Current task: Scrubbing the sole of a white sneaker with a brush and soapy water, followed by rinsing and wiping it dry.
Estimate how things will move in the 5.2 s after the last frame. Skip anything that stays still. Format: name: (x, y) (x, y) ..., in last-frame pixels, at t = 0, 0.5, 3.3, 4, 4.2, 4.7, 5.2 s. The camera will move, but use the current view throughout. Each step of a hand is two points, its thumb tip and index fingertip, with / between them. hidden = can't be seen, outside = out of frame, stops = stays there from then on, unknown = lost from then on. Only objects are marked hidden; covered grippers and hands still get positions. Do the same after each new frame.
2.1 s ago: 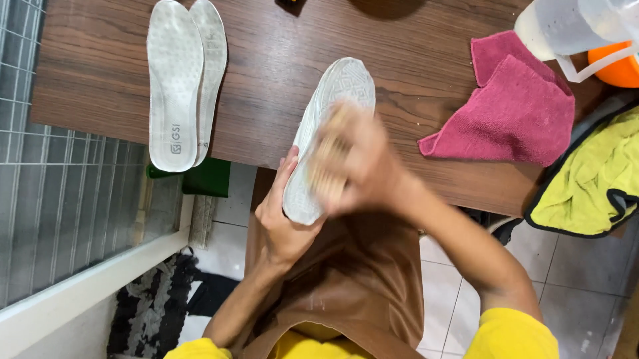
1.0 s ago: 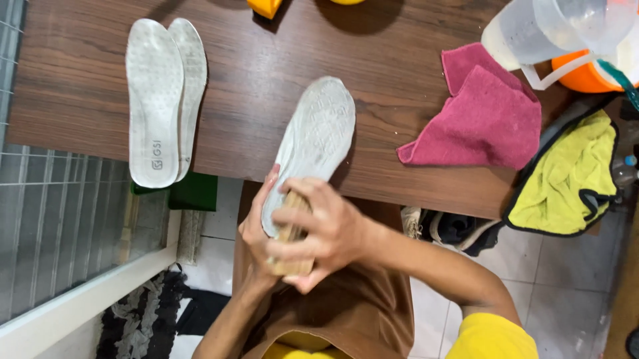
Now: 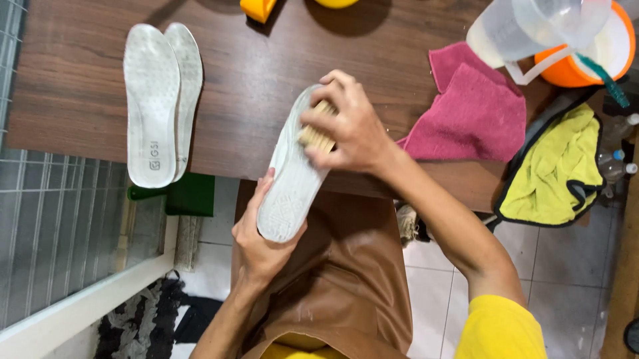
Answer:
white sneaker: (299, 163) (297, 163) (303, 160) (301, 155) (300, 156) (304, 153) (306, 149)
wooden scrub brush: (321, 122) (309, 127) outside (319, 139) (306, 170) (330, 98) (289, 184)
left hand: (307, 216)/(269, 181) (302, 213)/(265, 176) (309, 207)/(264, 170) (311, 207)/(274, 171) (310, 209)/(270, 171) (313, 206)/(276, 166) (315, 204)/(275, 164)
right hand: (305, 152)/(303, 121) (292, 157)/(291, 129) outside (306, 173)/(296, 139) (300, 198)/(282, 179) (319, 123)/(314, 95) (282, 219)/(271, 189)

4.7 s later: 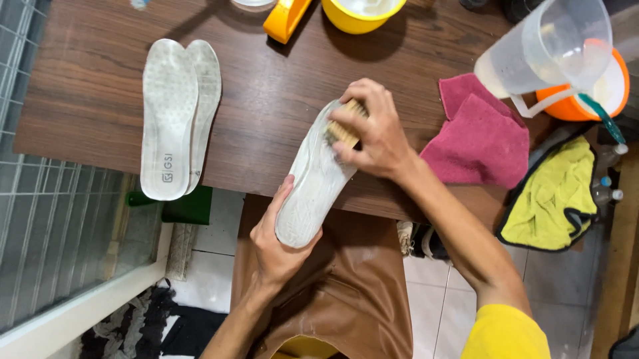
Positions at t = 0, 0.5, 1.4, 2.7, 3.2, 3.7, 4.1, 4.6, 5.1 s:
white sneaker: (318, 174) (320, 169) (328, 168) (333, 173) (326, 176) (329, 169) (322, 172) (320, 173) (327, 171)
wooden scrub brush: (347, 122) (304, 204) (325, 204) (310, 252) (335, 193) (309, 238) (300, 244) (327, 195) (312, 242)
left hand: (324, 226)/(290, 185) (326, 223)/(290, 182) (327, 223)/(302, 181) (333, 245)/(322, 200) (320, 222)/(306, 189) (334, 223)/(314, 190) (327, 225)/(295, 187) (321, 223)/(297, 189) (323, 227)/(314, 189)
right hand: (335, 145)/(331, 117) (296, 239)/(286, 208) (316, 241)/(310, 203) (295, 295)/(283, 251) (319, 223)/(319, 193) (299, 289)/(276, 246) (287, 295)/(278, 261) (311, 227)/(309, 192) (307, 296)/(288, 239)

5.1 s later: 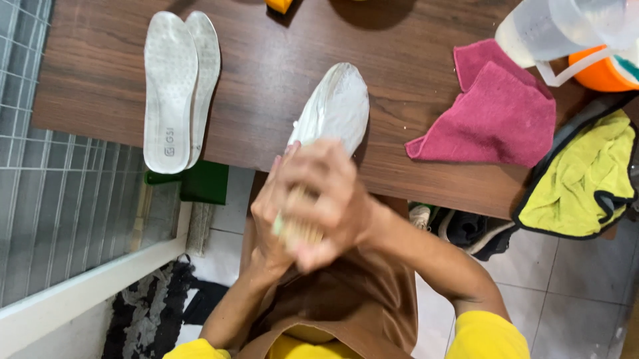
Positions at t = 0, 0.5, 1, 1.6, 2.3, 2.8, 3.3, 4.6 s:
white sneaker: (323, 143) (318, 145) (321, 145) (316, 149) (313, 150) (314, 148) (311, 152) (319, 150)
wooden scrub brush: (301, 212) (320, 166) (292, 210) (317, 159) (309, 156) (282, 212) (318, 153) (289, 231)
left hand: (317, 200)/(310, 161) (325, 200)/(290, 158) (323, 197)/(296, 159) (317, 200)/(286, 161) (315, 204)/(282, 161) (312, 201)/(279, 163) (312, 208)/(279, 162) (290, 198)/(286, 160)
right hand: (292, 265)/(278, 209) (301, 190)/(304, 155) (278, 250)/(268, 213) (299, 185)/(298, 150) (289, 184)/(294, 148) (265, 261)/(256, 230) (299, 175)/(306, 145) (270, 274)/(270, 243)

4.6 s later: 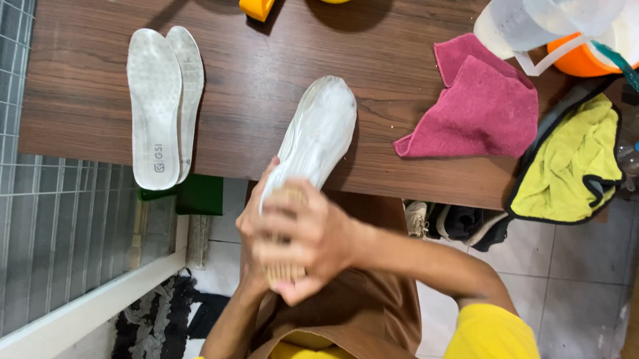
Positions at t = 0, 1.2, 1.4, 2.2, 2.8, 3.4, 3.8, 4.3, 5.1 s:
white sneaker: (310, 155) (298, 171) (307, 170) (301, 186) (302, 183) (300, 192) (306, 186) (300, 189) (300, 186)
wooden scrub brush: (285, 237) (318, 191) (310, 228) (310, 223) (313, 186) (319, 147) (324, 122) (302, 180) (304, 135)
left hand: (284, 204)/(277, 167) (309, 228)/(269, 186) (316, 227)/(278, 185) (308, 246)/(264, 197) (309, 238)/(269, 192) (307, 245)/(261, 201) (307, 242)/(268, 200) (305, 244)/(260, 203) (301, 240)/(259, 200)
right hand: (268, 283)/(267, 252) (307, 214)/(313, 189) (297, 269)/(296, 237) (304, 275)/(293, 228) (294, 210)/(296, 181) (304, 169)/(306, 136) (306, 138)/(310, 113) (288, 214)/(283, 182) (291, 155)/(287, 126)

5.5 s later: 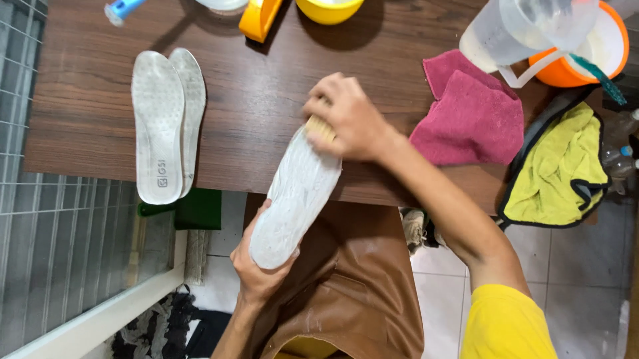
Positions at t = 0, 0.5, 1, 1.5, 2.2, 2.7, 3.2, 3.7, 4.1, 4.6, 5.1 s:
wooden scrub brush: (323, 118) (303, 159) (333, 164) (339, 148) (335, 138) (301, 194) (309, 142) (292, 170) (291, 186) (306, 130) (295, 167)
right hand: (308, 139)/(306, 114) (290, 182)/(288, 151) (320, 187)/(327, 171) (323, 167)/(325, 148) (319, 154)/(322, 132) (293, 231)/(291, 209) (296, 160)/(291, 135) (279, 193)/(272, 168) (281, 220)/(276, 200) (293, 149)/(290, 122) (283, 184)/(279, 164)

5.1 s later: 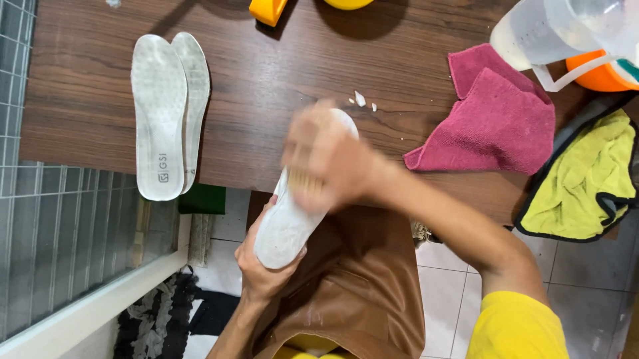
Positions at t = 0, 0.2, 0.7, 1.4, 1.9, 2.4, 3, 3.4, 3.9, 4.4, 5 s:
white sneaker: (305, 189) (308, 189) (303, 187) (305, 186) (310, 178) (310, 176) (310, 180) (309, 174) (309, 160) (307, 170) (308, 167)
wooden scrub brush: (306, 168) (320, 121) (314, 177) (308, 196) (318, 184) (317, 184) (318, 180) (321, 163) (277, 254) (292, 221) (294, 221)
left hand: (307, 247)/(265, 206) (307, 246)/(264, 206) (306, 246)/(264, 204) (308, 245)/(263, 202) (314, 239)/(271, 199) (317, 237)/(274, 194) (313, 242)/(271, 198) (316, 233)/(277, 189) (310, 226)/(274, 183) (302, 231)/(265, 192) (314, 220)/(276, 193)
right hand: (292, 186)/(288, 164) (305, 145)/(305, 116) (300, 211)/(302, 192) (296, 240)/(298, 216) (302, 210)/(307, 180) (297, 203)/(305, 178) (299, 203)/(305, 173) (300, 183)/(311, 157) (258, 299)/(261, 271) (270, 242)/(280, 225) (277, 257)/(279, 219)

